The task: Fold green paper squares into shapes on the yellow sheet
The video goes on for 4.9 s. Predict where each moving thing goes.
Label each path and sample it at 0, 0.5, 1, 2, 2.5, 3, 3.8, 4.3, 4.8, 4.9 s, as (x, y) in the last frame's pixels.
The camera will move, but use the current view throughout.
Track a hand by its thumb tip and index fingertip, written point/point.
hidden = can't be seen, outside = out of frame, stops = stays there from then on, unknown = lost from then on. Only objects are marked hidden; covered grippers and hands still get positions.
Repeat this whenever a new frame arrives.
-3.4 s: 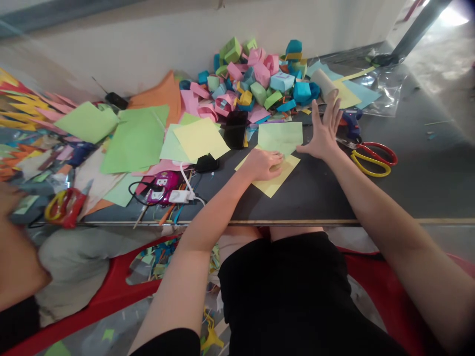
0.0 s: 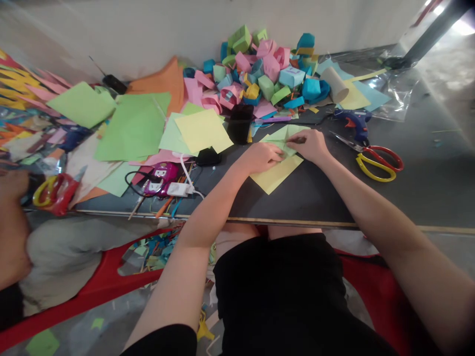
light green folded paper square: (286, 141) (286, 141) (286, 142) (285, 142) (286, 143) (286, 146) (281, 147) (283, 153) (280, 144) (281, 145)
yellow paper sheet: (270, 169) (270, 169) (270, 169) (270, 169) (270, 169) (264, 165) (256, 159) stops
right hand: (287, 143)/(287, 142) (287, 144)/(287, 144) (287, 144)/(287, 143) (286, 144)/(287, 143) (288, 143)/(307, 114) (299, 140)/(287, 125) (290, 148)/(287, 152) (295, 172)/(285, 151) (287, 154)/(286, 160) (288, 153)/(288, 159)

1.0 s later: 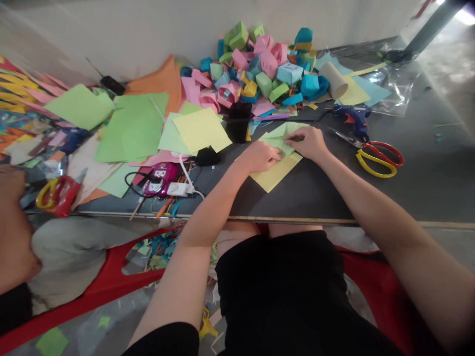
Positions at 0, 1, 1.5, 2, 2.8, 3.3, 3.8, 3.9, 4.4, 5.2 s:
light green folded paper square: (284, 139) (284, 140) (285, 140) (284, 144) (280, 144) (282, 151) (279, 142) stops
yellow paper sheet: (269, 168) (269, 168) (269, 168) (263, 164) (255, 157) stops
right hand: (286, 141)/(286, 141) (285, 142)/(285, 141) (287, 141)/(305, 111) (297, 138)/(286, 122) (289, 145)/(286, 150) (294, 169)/(284, 149) (286, 152)/(285, 158) (286, 150)/(287, 157) (290, 146)/(290, 149) (284, 145)/(289, 147)

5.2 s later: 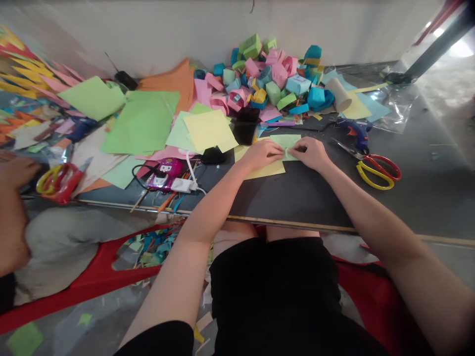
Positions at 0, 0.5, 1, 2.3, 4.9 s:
left hand: (282, 156)/(284, 158) (277, 158)/(280, 159) (274, 157)/(277, 156) (273, 161)/(279, 155) (278, 159)/(281, 159)
right hand: (288, 151)/(292, 154) (289, 151)/(291, 152) (289, 150)/(285, 147) (284, 165)/(289, 164) unknown

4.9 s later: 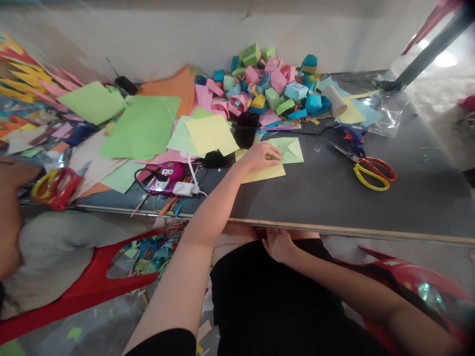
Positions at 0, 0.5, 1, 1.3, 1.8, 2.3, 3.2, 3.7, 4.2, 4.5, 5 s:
left hand: (279, 162)/(281, 162) (279, 162)/(281, 161) (280, 164)/(281, 161) (281, 166)/(283, 162) (278, 162)/(282, 159) (278, 163)/(282, 159) (285, 149)/(281, 140) (283, 138)/(279, 145) (291, 151)/(266, 157) (291, 151)/(262, 154) (287, 140)/(277, 151)

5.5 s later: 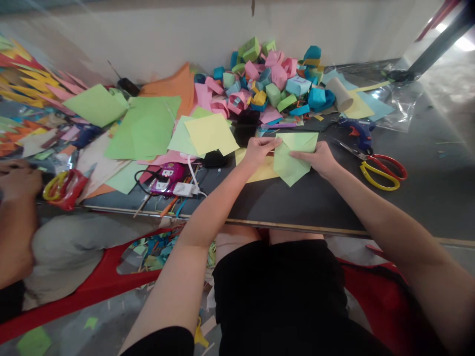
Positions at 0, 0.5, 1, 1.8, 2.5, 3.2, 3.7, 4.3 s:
light green folded paper square: (293, 155) (293, 157) (293, 158) (293, 158) (293, 156) (300, 149) (302, 144) (313, 134)
left hand: (284, 137)/(280, 145) (283, 136)/(277, 142) (279, 137)/(273, 141) (284, 138)/(277, 147) (290, 146)/(279, 152) (293, 156)/(272, 160) (294, 154)/(275, 158) (294, 158)/(285, 162)
right hand: (288, 154)/(292, 147) (288, 156)/(292, 149) (288, 159)/(292, 151) (286, 158)/(290, 154) (288, 153)/(292, 148) (295, 146)/(299, 142) (296, 145)/(301, 140) (307, 135)/(310, 132)

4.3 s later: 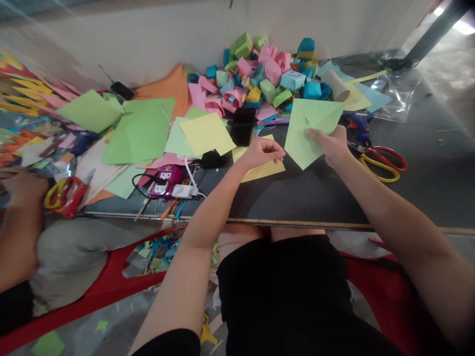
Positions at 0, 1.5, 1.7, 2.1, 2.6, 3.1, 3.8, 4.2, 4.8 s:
light green folded paper square: (310, 129) (294, 150) (293, 151) (294, 151) (294, 153) (290, 150) (293, 157) (291, 153) (290, 151)
left hand: (292, 154)/(282, 158) (283, 134)/(269, 146) (281, 133)/(270, 144) (281, 136)/(270, 147) (289, 148)/(267, 156) unknown
right hand: (304, 130)/(307, 126) (289, 144)/(292, 146) (289, 146)/(290, 147) (288, 148)/(292, 147) (289, 148)/(293, 143) (296, 133)/(299, 144) (291, 173)/(284, 159) (294, 171)/(293, 169) (293, 157)/(295, 151)

